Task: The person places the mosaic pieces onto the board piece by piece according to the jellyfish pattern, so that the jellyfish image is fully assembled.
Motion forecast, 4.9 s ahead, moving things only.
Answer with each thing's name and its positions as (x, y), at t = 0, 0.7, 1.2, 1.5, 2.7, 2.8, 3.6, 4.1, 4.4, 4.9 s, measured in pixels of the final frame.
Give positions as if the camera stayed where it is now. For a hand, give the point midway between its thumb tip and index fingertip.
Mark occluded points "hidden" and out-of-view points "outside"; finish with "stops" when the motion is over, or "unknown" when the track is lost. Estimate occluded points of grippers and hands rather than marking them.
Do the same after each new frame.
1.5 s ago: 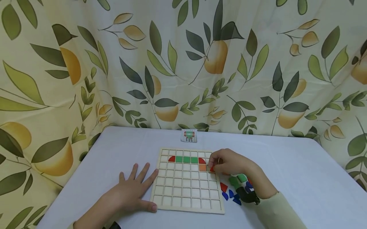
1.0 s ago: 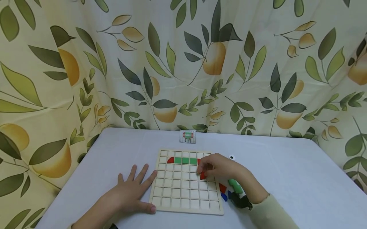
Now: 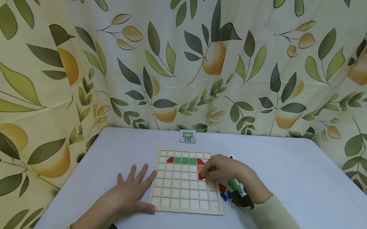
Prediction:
green square tile: (241, 179) (241, 179) (241, 179) (241, 179) (221, 163) (219, 162) (201, 169) (194, 176) stops
right hand: (211, 176) (236, 173) (235, 175) (233, 174) (226, 162) (224, 161) (207, 168) (202, 174) (201, 176) (211, 168)

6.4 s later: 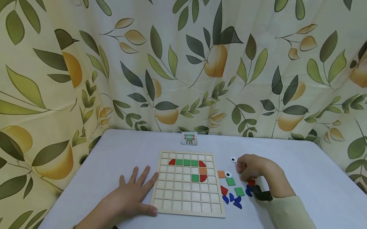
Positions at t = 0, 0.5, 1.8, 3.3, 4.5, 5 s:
green square tile: hidden hidden (205, 171) (187, 177) stops
right hand: (247, 176) (242, 168) (210, 168) (196, 171) (231, 181) (233, 180)

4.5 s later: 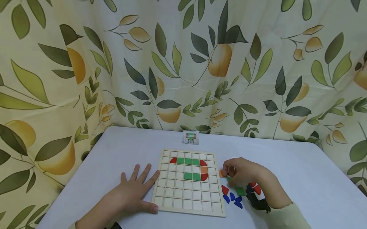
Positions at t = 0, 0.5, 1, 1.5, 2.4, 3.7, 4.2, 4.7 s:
green square tile: (230, 179) (230, 178) (221, 175) (212, 172) (181, 174) stops
right hand: (233, 181) (234, 180) (234, 177) (216, 169) (186, 171) (221, 166) (229, 189) (229, 189)

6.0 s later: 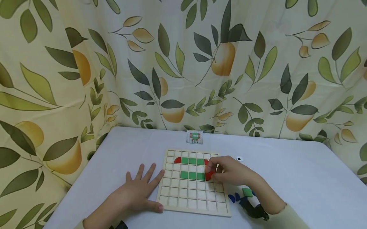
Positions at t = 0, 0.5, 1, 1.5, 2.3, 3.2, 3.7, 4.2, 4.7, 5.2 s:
red quarter-circle tile: (210, 174) (186, 171) (175, 172) stops
orange square tile: (226, 172) (226, 172) (226, 172) (226, 172) (226, 172) (226, 174) (228, 174) (217, 166) (201, 158) (185, 159)
right hand: (216, 175) (193, 171) (183, 173) (185, 172) (233, 163) (233, 174) (234, 174) (223, 165) (207, 156) (191, 157)

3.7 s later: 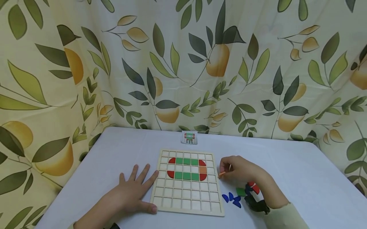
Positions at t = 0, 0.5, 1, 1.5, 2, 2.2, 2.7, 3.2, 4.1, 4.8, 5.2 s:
orange square tile: (222, 174) (211, 166) (195, 158) (179, 159) (170, 166) stops
round white eye tile: (233, 159) (233, 159) (233, 159) (233, 159) (233, 159) (233, 159) (233, 159) (233, 159) (233, 159) (214, 158) (201, 164)
right hand: (228, 174) (217, 165) (202, 156) (186, 157) (178, 164) (178, 165) (186, 160) (219, 148) (239, 159) (219, 156) (209, 162)

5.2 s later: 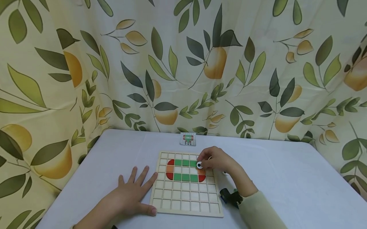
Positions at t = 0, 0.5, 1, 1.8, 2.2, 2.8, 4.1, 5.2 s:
round white eye tile: (200, 165) (193, 170) stops
round white eye tile: (225, 172) (225, 172) (225, 172) (219, 168) (212, 161) (199, 159) (177, 169) (178, 169)
right hand: (207, 163) (201, 168) (219, 162) (223, 166) (217, 158) (203, 158) (183, 167) (231, 176)

